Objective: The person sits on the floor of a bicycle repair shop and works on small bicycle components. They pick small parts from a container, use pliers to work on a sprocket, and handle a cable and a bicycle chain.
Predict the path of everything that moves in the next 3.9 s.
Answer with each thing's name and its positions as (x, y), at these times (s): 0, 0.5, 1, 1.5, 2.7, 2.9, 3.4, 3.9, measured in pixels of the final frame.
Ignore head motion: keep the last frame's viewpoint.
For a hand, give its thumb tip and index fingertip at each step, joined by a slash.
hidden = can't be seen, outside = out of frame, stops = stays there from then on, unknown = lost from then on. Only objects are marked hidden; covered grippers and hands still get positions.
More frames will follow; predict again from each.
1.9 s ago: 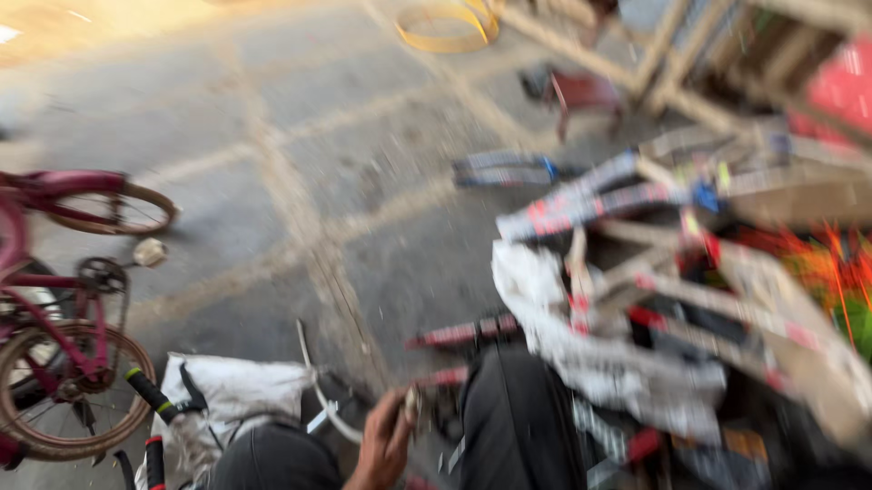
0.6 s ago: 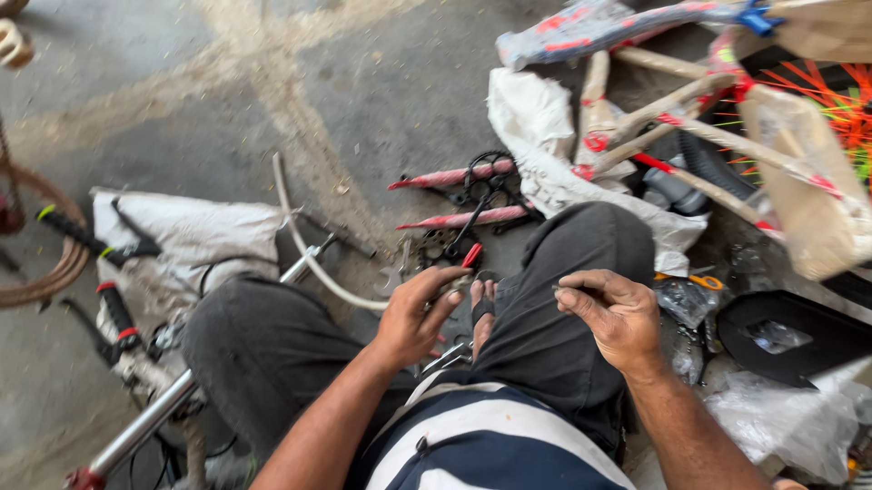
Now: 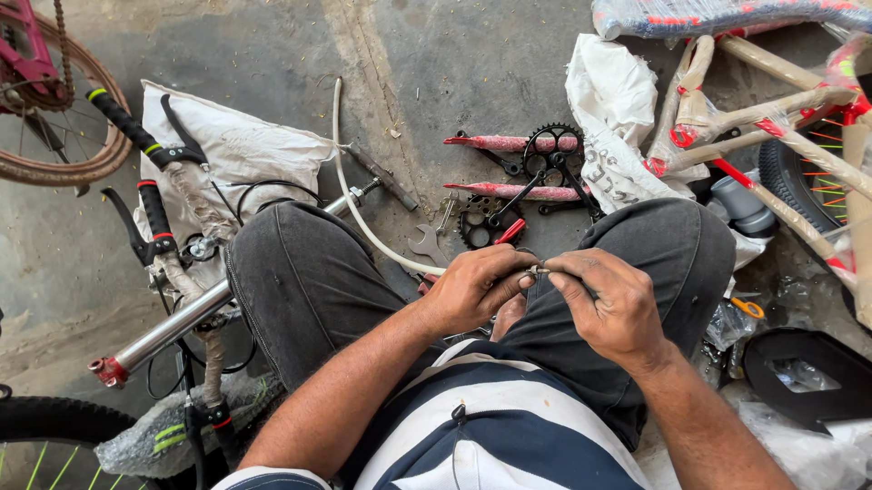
small metal screw: (542, 269) (537, 277) (538, 290) (536, 288) (542, 278) (540, 284) (543, 273) (540, 281)
left hand: (529, 283)/(537, 264) (528, 292)/(531, 272) (531, 304)/(536, 283) (534, 300)/(536, 279) (533, 293)/(535, 274) stops
right hand: (554, 274)/(554, 261) (548, 277)/(551, 269) (544, 280)/(564, 289) (541, 277)/(558, 280) (544, 277)/(555, 273) (545, 273)/(558, 279) (545, 274)/(553, 262) (544, 281)/(550, 275)

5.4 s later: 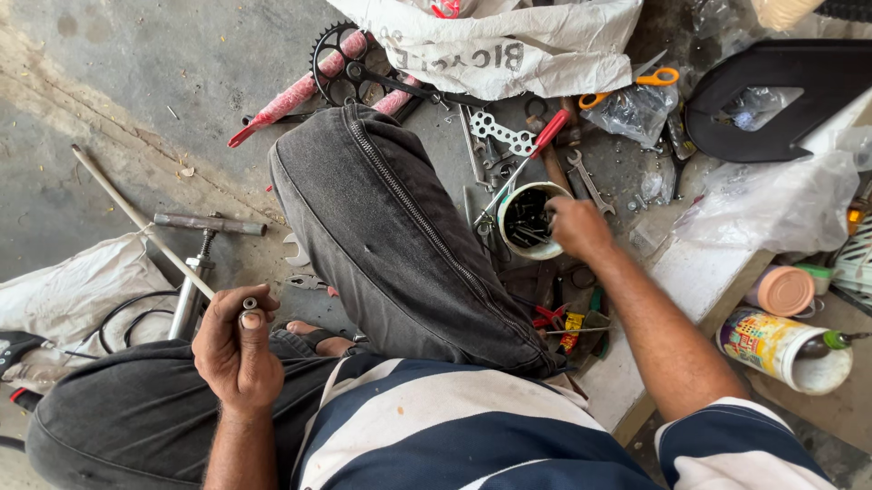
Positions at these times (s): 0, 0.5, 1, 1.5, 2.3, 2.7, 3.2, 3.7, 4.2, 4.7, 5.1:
white hose with metal end fitting: (153, 234) (165, 234) (157, 238) (147, 244) (143, 252) (141, 252) (137, 252) (127, 286) (131, 361) (127, 367) (124, 373)
long thin metal bolt: hidden hidden hidden hidden hidden hidden (530, 240) (530, 218) (302, 310) (298, 318) (311, 311)
left hand: (254, 306)/(260, 289) (268, 299)/(274, 282) (265, 300)/(270, 284) (261, 303)/(267, 285) (262, 305)/(267, 287) (267, 301)/(273, 283) (267, 303)/(274, 284) (287, 306)/(288, 286) (318, 311)/(312, 284) (315, 320)/(309, 295) (319, 326)/(309, 304)
right hand: (550, 214)/(545, 200) (526, 236)/(514, 224) (557, 232)/(542, 229) (533, 228)/(529, 223) (513, 214)/(513, 214) (522, 225)/(525, 217) (533, 233)/(534, 218) (538, 224)/(535, 210) (315, 305)/(302, 299) (307, 314)/(300, 307) (310, 307)/(325, 296)

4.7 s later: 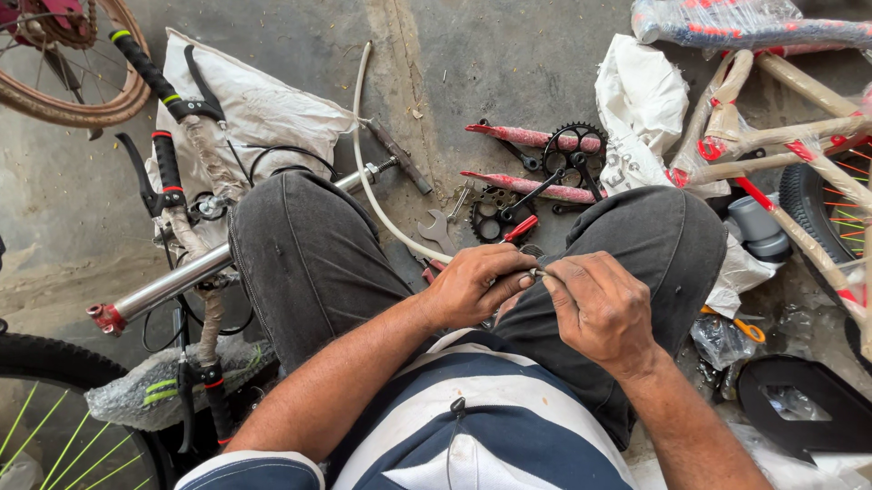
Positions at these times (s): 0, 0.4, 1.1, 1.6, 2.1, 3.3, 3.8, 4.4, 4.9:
white hose with metal end fitting: (373, 201) (371, 204) (373, 206) (361, 200) (369, 198) (354, 20) (358, 82) (337, 109) (335, 128)
long thin metal bolt: (541, 274) (537, 276) (537, 279) (536, 264) (540, 263) hidden hidden (538, 114) (539, 133)
red-handled pliers: (431, 267) (431, 267) (431, 267) (431, 267) (431, 267) hidden (446, 240) (595, 207) (575, 200)
left hand: (531, 283)/(536, 265) (532, 289)/(537, 270) (534, 292)/(537, 274) (532, 277)/(533, 258) (530, 278)/(537, 254) (504, 112)/(508, 102) (500, 128)/(508, 117) (512, 130)/(519, 122) (506, 135)/(518, 147)
right hand: (549, 276)/(555, 268) (543, 273)/(557, 275) (541, 274)/(555, 276) (545, 253)/(553, 263) (543, 267)/(549, 252) unknown

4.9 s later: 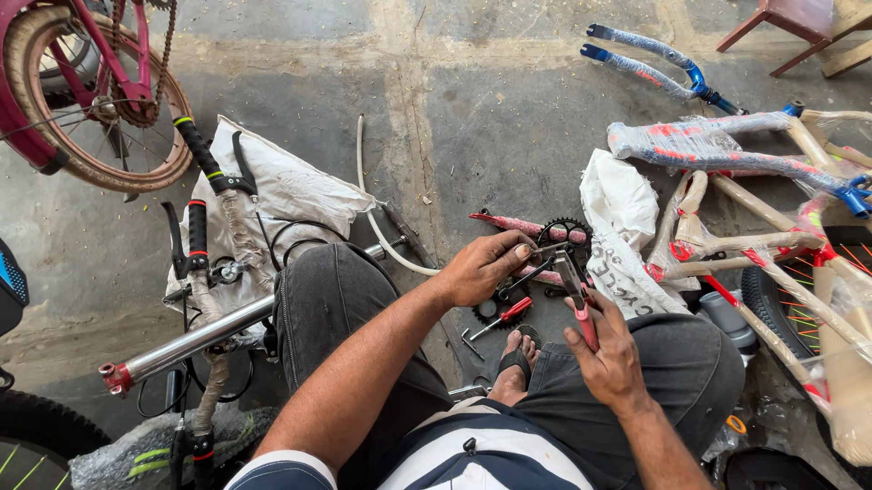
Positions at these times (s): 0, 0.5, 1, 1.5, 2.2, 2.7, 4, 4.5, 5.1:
long thin metal bolt: (553, 248) (555, 249) (556, 258) (557, 259) (561, 264) (566, 262) (567, 260) (564, 268) (563, 266)
left hand: (526, 248)/(533, 256) (530, 254)/(536, 258) (533, 271)/(536, 257) (536, 274)/(537, 258) (539, 279)/(540, 265) stops
right hand: (567, 330)/(571, 302) (556, 324)/(562, 304) (550, 331)/(556, 316) (551, 339)/(556, 323) (556, 345)/(561, 329) (557, 347)/(562, 330) (567, 346)/(572, 326) (560, 339)/(565, 323) (557, 340)/(561, 323)

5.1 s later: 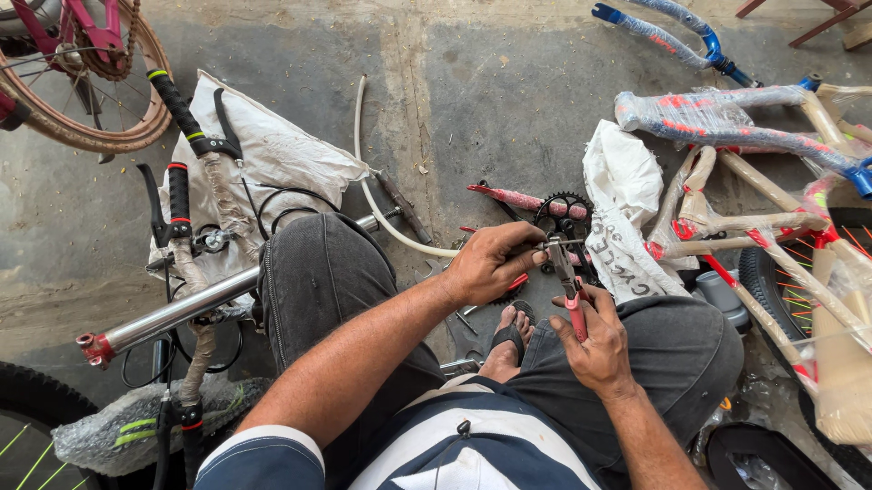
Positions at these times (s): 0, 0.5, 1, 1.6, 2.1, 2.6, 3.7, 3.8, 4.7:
white hose with metal end fitting: (376, 211) (377, 206) (385, 202) (387, 195) (385, 204) stops
long thin metal bolt: (564, 242) (568, 242) (570, 244) (587, 245) (573, 246) (570, 246) (560, 255) stops
right hand: (554, 318)/(559, 300) (554, 318)/(560, 301) (554, 319)/(561, 303) (560, 322)/(565, 304) (555, 325)/(559, 309) (556, 324)/(560, 308) (562, 337)/(572, 320) stops

